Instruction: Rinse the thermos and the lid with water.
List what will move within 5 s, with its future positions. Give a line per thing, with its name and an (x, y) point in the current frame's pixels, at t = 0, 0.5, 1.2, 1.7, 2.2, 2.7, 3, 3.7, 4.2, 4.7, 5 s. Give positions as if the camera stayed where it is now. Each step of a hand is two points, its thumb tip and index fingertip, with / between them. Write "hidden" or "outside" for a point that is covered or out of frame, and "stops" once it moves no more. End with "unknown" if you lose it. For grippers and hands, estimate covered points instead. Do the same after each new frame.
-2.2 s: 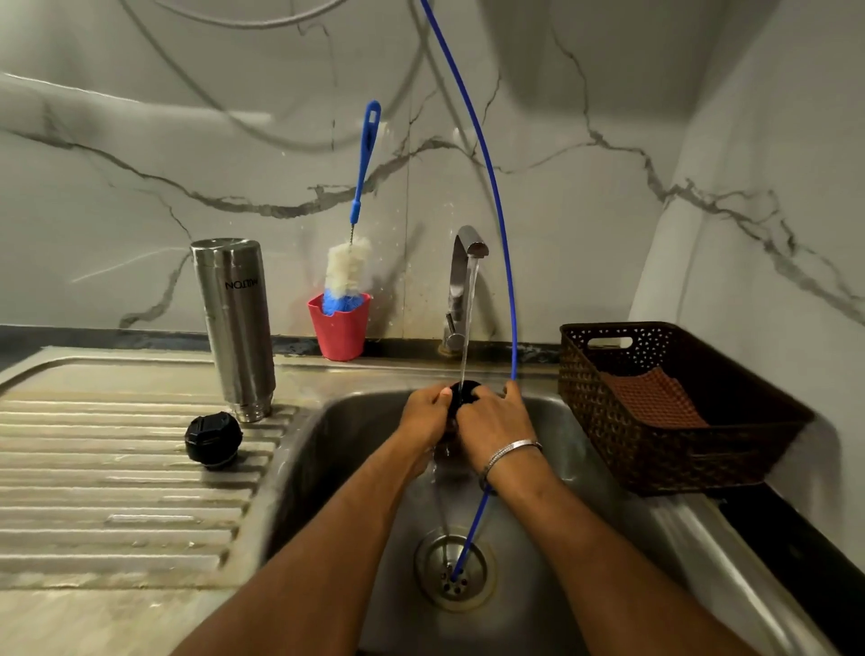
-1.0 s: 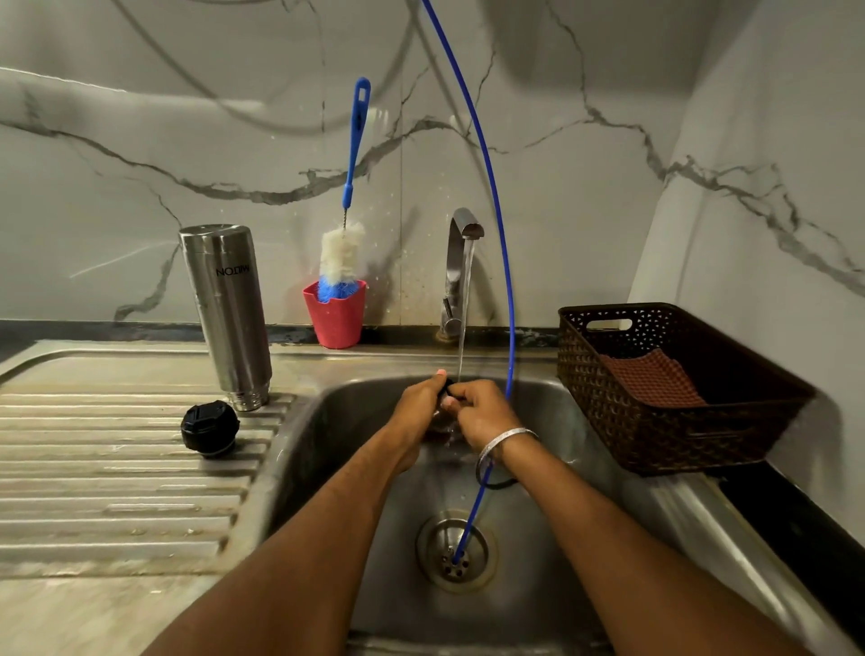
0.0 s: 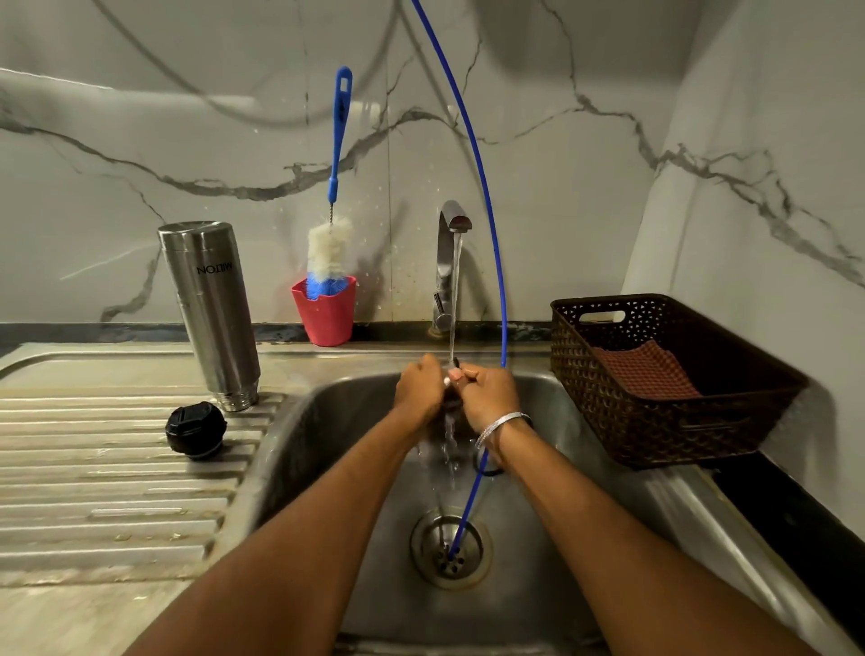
steel thermos cup lid: (450, 385) (439, 383) (433, 398) (444, 380) (451, 374) (447, 375) (438, 413) (438, 438) (421, 398) (427, 433) (407, 429)
left hand: (429, 360)/(446, 382) (440, 385)/(456, 400) (427, 390)/(448, 398) (425, 365)/(449, 385) (456, 366)/(451, 366) (433, 362)/(456, 375) (457, 402)/(431, 381) (446, 443)/(431, 431) (442, 397)/(432, 382) (434, 447)/(437, 411) (413, 439)/(406, 417)
right hand: (454, 372)/(439, 383) (448, 386)/(447, 379) (448, 400)/(445, 393) (458, 384)/(456, 379) (461, 376)/(452, 375) (477, 356)/(472, 336) (482, 368)/(473, 336) (446, 293)/(438, 282) (451, 310)/(435, 297) (419, 432)/(440, 462) (404, 421)/(411, 442)

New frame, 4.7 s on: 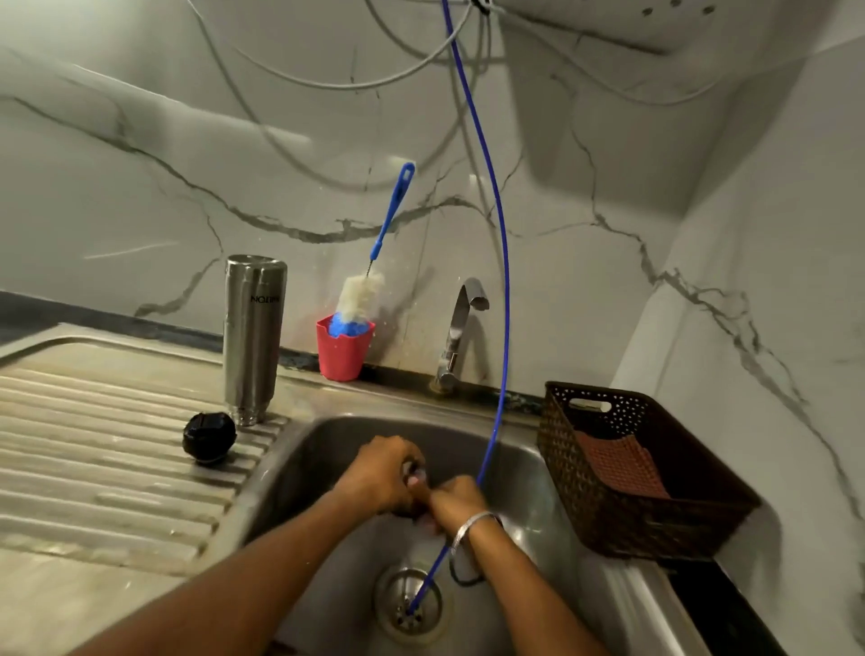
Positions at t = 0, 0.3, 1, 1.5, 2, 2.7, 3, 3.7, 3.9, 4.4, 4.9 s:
steel thermos cup lid: (412, 483) (397, 475) (408, 418) (404, 481) (403, 509) (420, 493) (417, 475) (350, 473) (248, 472) (172, 494) (172, 494)
steel thermos bottle: (253, 338) (253, 338) (253, 338) (253, 338) (253, 338) (253, 338) (253, 338) (253, 338) (253, 338) (253, 338) (283, 338)
left hand: (417, 497)/(426, 463) (400, 485)/(397, 463) (400, 444)/(399, 409) (338, 486)/(349, 420) (329, 476)/(359, 442) (335, 491)/(368, 459) (345, 497)/(373, 453) (357, 496)/(355, 444) (253, 499)/(259, 440) (211, 464)/(188, 392) (321, 334)/(286, 300)
right hand: (406, 480)/(419, 514) (395, 467)/(397, 488) (399, 425)/(404, 434) (414, 461)/(418, 483) (399, 488)/(414, 507) (415, 467)/(428, 492) (420, 460)/(429, 485) (390, 465)/(390, 504) (379, 478)/(382, 517) (374, 506)/(383, 523) (376, 498)/(385, 520)

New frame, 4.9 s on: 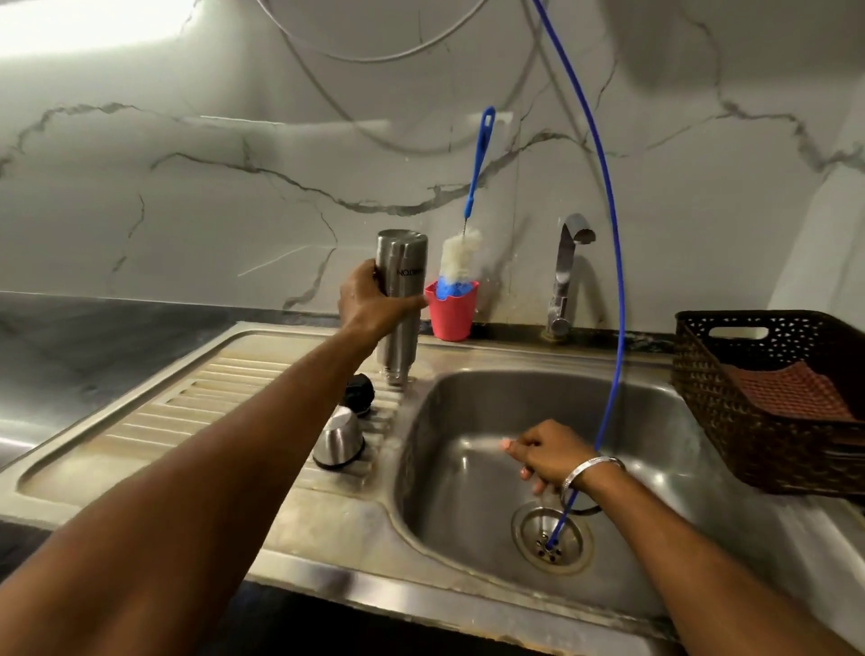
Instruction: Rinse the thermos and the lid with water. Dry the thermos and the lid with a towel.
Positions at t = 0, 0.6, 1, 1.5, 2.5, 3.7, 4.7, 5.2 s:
steel thermos bottle: (399, 304) (520, 387) (575, 351) (553, 385) (574, 401) (559, 400) (532, 395) (542, 403)
red checkered towel: (788, 390) (788, 390) (788, 390) (788, 390) (773, 393) (723, 243) (605, 380) (570, 385)
left hand: (430, 295)/(395, 270) (545, 409)/(517, 363) (441, 332)/(459, 336) (487, 366)/(504, 380) (603, 449)/(563, 372) (585, 437)/(546, 363) (548, 431)/(513, 367) (566, 445)/(542, 378)
right hand: (503, 440)/(514, 461) (499, 442)/(509, 391) (529, 389)/(565, 367) (519, 396)/(551, 375) (729, 363)/(746, 354) (784, 173)/(785, 209) (638, 309)/(609, 318) (566, 340)/(558, 336)

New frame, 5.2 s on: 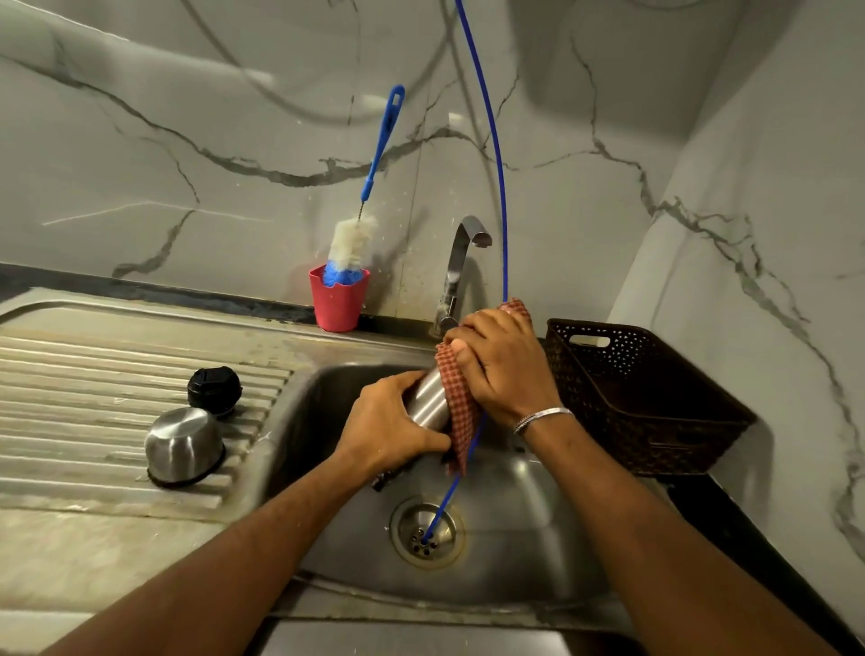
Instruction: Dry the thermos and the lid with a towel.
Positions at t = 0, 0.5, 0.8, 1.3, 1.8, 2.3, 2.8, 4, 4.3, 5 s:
steel thermos bottle: (430, 402) (435, 401) (428, 399) (430, 404) (417, 398) (436, 402) (432, 409) (444, 340) (434, 387) (393, 399)
red checkered towel: (461, 385) (472, 381) (469, 387) (473, 372) (438, 376) (462, 340) (453, 352) (428, 369) (477, 347) (444, 441)
left hand: (452, 444)/(432, 376) (459, 444)/(411, 368) (449, 442)/(412, 375) (446, 449)/(421, 398) (434, 419)/(404, 384) (461, 435)/(421, 381) (460, 431)/(414, 377) (408, 448)/(409, 439) (378, 475)/(382, 442) (301, 381)/(325, 343)
right hand: (460, 340)/(451, 335) (480, 318)/(470, 324) (465, 303)/(477, 349) (468, 314)/(459, 330) (428, 323)/(475, 337) (450, 314)/(446, 318) (421, 341)/(450, 333) (395, 362)/(435, 342) (459, 334)/(494, 331) (431, 454)/(430, 426)

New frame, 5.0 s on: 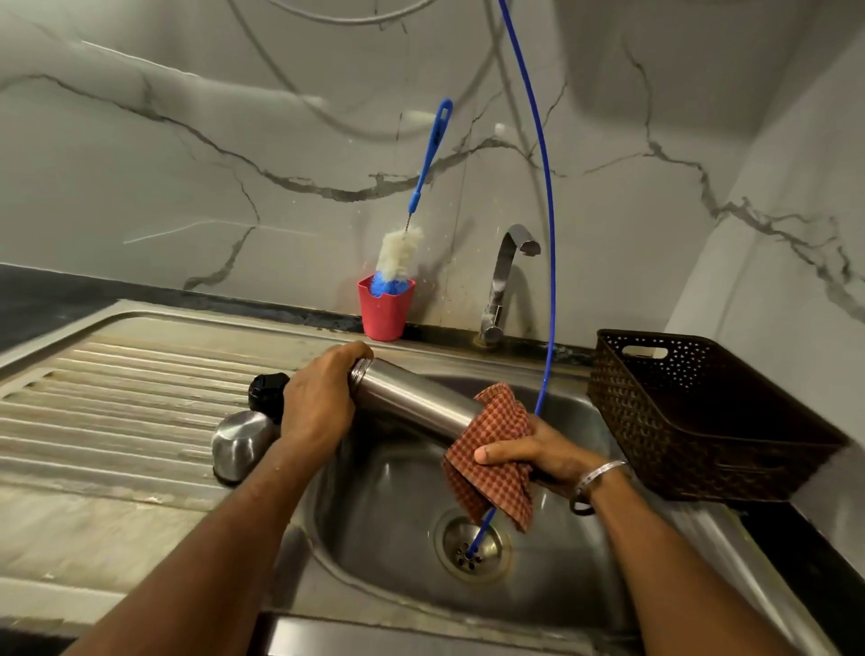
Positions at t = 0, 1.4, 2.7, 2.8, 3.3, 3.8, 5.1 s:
steel thermos bottle: (439, 408) (501, 424) (403, 372) (398, 367) (426, 373) (421, 363) (422, 382)
red checkered towel: (492, 453) (522, 388) (415, 341) (416, 335) (352, 354) (348, 364) (384, 336)
left hand: (350, 388)/(374, 352) (439, 365)/(455, 378) (340, 324)/(383, 338) (330, 325)/(383, 332) (352, 304)/(376, 305) (343, 344)/(370, 324) (385, 314)/(387, 323)
right hand: (478, 466)/(476, 437) (531, 356)/(500, 354) (414, 455)/(426, 419) (406, 462)/(420, 419) (481, 457)/(435, 449) (473, 437)/(436, 429) (436, 467)/(452, 410)

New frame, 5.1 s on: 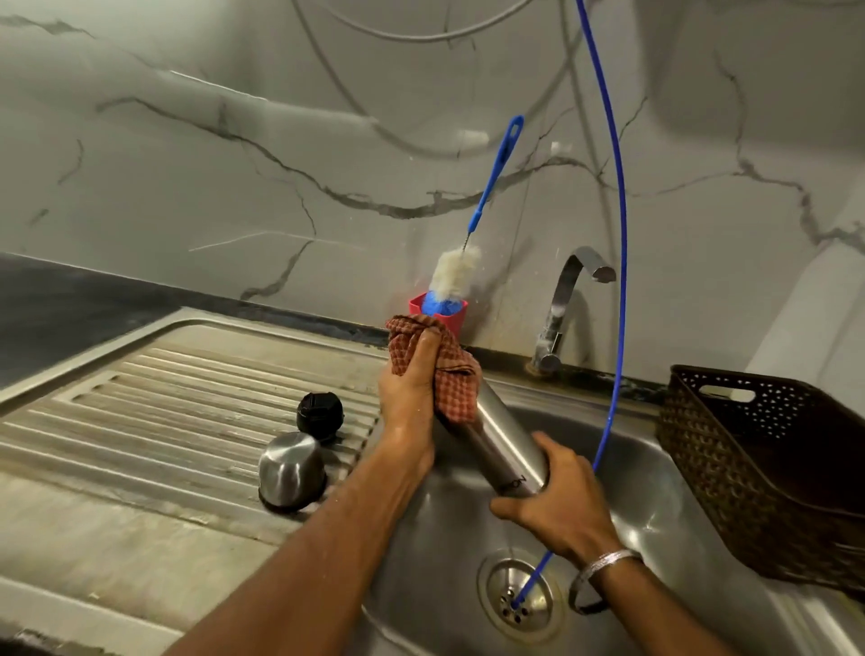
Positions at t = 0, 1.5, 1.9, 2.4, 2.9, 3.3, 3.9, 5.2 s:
steel thermos bottle: (477, 414) (493, 394) (500, 383) (498, 385) (482, 433) (489, 448) (467, 437) (383, 327)
red checkered towel: (439, 363) (499, 411) (506, 394) (506, 425) (474, 391) (453, 385) (430, 368) (248, 334)
left hand: (443, 339)/(442, 347) (512, 396)/(514, 386) (519, 388)/(509, 368) (516, 426)/(516, 415) (490, 371)/(470, 363) (458, 354)/(448, 354) (405, 352)/(430, 355) (194, 290)/(246, 287)
right hand: (489, 511)/(508, 447) (502, 509)/(481, 494) (476, 490)/(484, 473) (480, 476)/(478, 475) (494, 547)/(496, 513) (529, 560)/(521, 515) (502, 552)/(503, 489) (352, 400)/(380, 376)

